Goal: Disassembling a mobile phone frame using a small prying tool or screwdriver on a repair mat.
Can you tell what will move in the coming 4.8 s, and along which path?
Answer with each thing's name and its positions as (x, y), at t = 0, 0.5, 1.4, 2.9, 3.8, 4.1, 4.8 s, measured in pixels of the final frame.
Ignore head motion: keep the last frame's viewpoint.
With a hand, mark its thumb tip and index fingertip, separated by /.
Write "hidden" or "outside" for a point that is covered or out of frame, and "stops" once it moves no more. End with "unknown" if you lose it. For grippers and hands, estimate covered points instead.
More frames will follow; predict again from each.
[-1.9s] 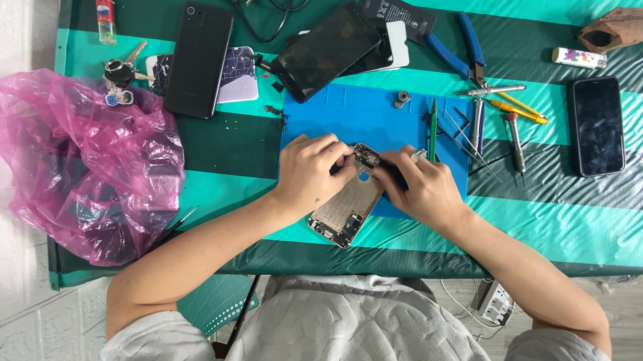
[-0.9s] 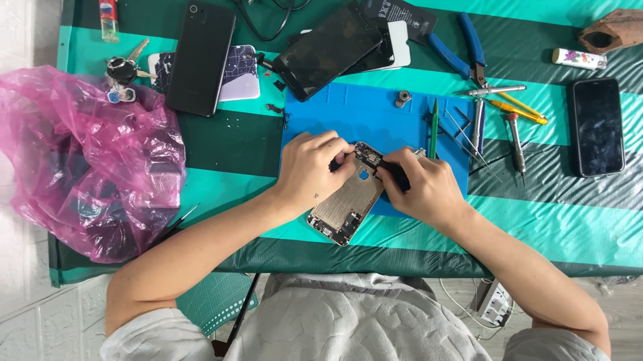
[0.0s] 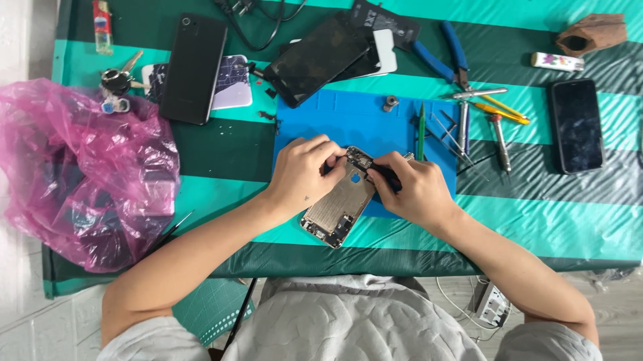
black precision screwdriver: (384, 172) (470, 122) (525, 105) (468, 126) (461, 120) (468, 122) (415, 169)
left hand: (343, 154)/(339, 163) (351, 162)/(349, 151) (341, 160)/(349, 150) (339, 166)/(345, 153) (339, 165)/(345, 153) (343, 167)/(346, 151) (363, 184)/(373, 177)
right hand: (375, 170)/(376, 164) (463, 124)/(463, 114) (524, 95)/(506, 102) (465, 116)/(457, 124) (455, 115)/(452, 113) (465, 115)/(457, 117) (415, 166)/(403, 167)

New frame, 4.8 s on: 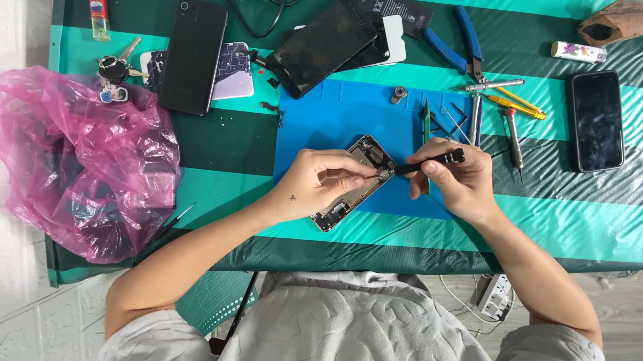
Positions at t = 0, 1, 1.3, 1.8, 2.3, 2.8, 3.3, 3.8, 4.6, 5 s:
black precision screwdriver: (422, 165) (427, 184) (425, 187) (420, 187) (412, 179) (413, 179) (412, 170) (403, 170) (394, 171) (393, 172)
left hand: (367, 181)/(377, 174) (366, 188)/(369, 171) (367, 188)/(371, 163) (359, 176)/(363, 157) (352, 168)/(363, 156) (355, 171)/(360, 149) (348, 152)/(347, 144) (346, 149)/(347, 151) stops
right hand: (422, 163)/(409, 163) (425, 190)/(415, 183) (424, 193)/(415, 187) (409, 189)/(406, 188) (395, 176)/(392, 173) (395, 175)/(393, 170) (400, 165)/(398, 158) (390, 164)/(386, 156) (383, 168)/(379, 159) (383, 168)/(378, 158)

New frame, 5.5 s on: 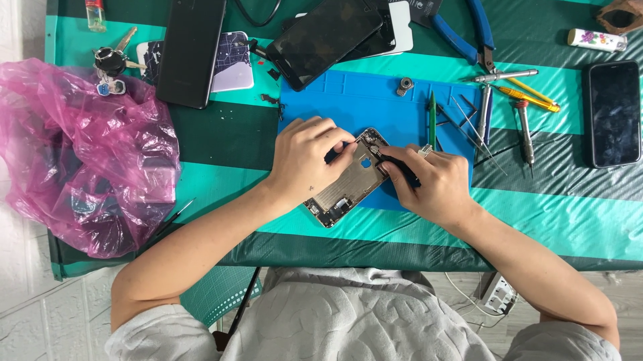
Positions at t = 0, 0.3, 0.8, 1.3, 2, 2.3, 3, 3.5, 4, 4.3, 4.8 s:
black precision screwdriver: (399, 166) (400, 168) (403, 175) (403, 176) (409, 184) stops
left hand: (352, 141)/(352, 145) (354, 143)/(355, 139) (359, 151)/(356, 148) (357, 150)/(351, 154) (358, 152)/(357, 157) (359, 157)/(359, 162) (363, 165)/(364, 161) (363, 164)/(361, 162) (363, 166)/(358, 165) (365, 167)/(359, 166) (359, 164)/(354, 169)
right hand: (389, 163)/(383, 152) (390, 164)/(384, 152) (391, 169)/(383, 160) (389, 172)/(382, 164) (395, 176)/(385, 169) (394, 178)/(384, 172) (394, 175)/(383, 170) (394, 177)/(382, 171) (395, 179)/(383, 176) stops

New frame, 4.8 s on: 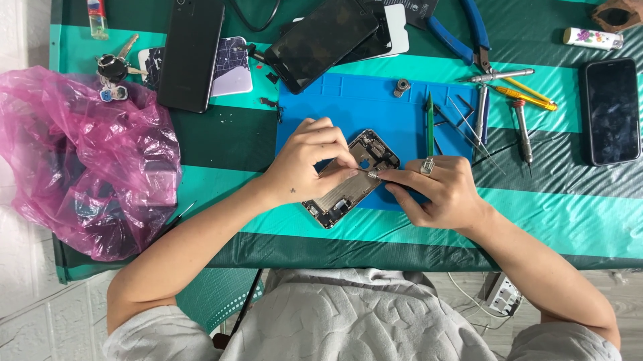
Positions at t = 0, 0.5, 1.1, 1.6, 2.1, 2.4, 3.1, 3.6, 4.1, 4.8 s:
black precision screwdriver: (404, 188) (404, 178) (396, 169) (395, 168) (395, 168) (395, 168) (395, 168) (396, 168) (395, 167) (403, 171)
left hand: (356, 165)/(352, 170) (355, 165)/(356, 157) (351, 144)/(351, 144) (350, 145)/(351, 145) (350, 145)/(351, 144) (350, 146)/(351, 144) (350, 145)/(351, 144) (350, 145)/(351, 144) (349, 145)/(351, 144) (357, 149)/(356, 145)
right hand: (392, 180)/(382, 179) (391, 173)/(382, 167) (387, 164)/(381, 155) (385, 164)/(380, 153) (384, 164)/(379, 153) (384, 163)/(379, 153) (384, 163)/(378, 152) (385, 163)/(378, 152) (385, 163)/(378, 152) (394, 164)/(383, 157)

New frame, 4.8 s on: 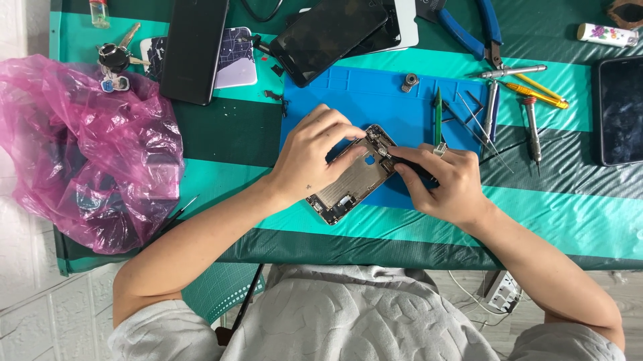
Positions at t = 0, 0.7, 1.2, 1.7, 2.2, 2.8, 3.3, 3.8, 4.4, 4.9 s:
black precision screwdriver: (410, 167) (421, 176) (418, 177) (420, 182) (420, 184) (419, 184) (420, 185) (420, 185) (417, 191) (420, 177)
left hand: (364, 145)/(363, 140) (365, 149)/(364, 154) (370, 158)/(370, 160) (369, 161)/(367, 162) (371, 167)/(371, 166) (371, 168)/(371, 165) (372, 167)/(371, 165) (371, 168)/(370, 166) (372, 177)/(374, 174) (363, 159)/(366, 149)
right hand: (401, 161)/(389, 153) (412, 171)/(401, 165) (406, 171)/(394, 166) (411, 176)/(399, 171) (408, 179)/(396, 172) (408, 177)/(394, 171) (408, 179)/(395, 172) (408, 179)/(395, 174) (401, 187)/(393, 181) (407, 173)/(397, 164)

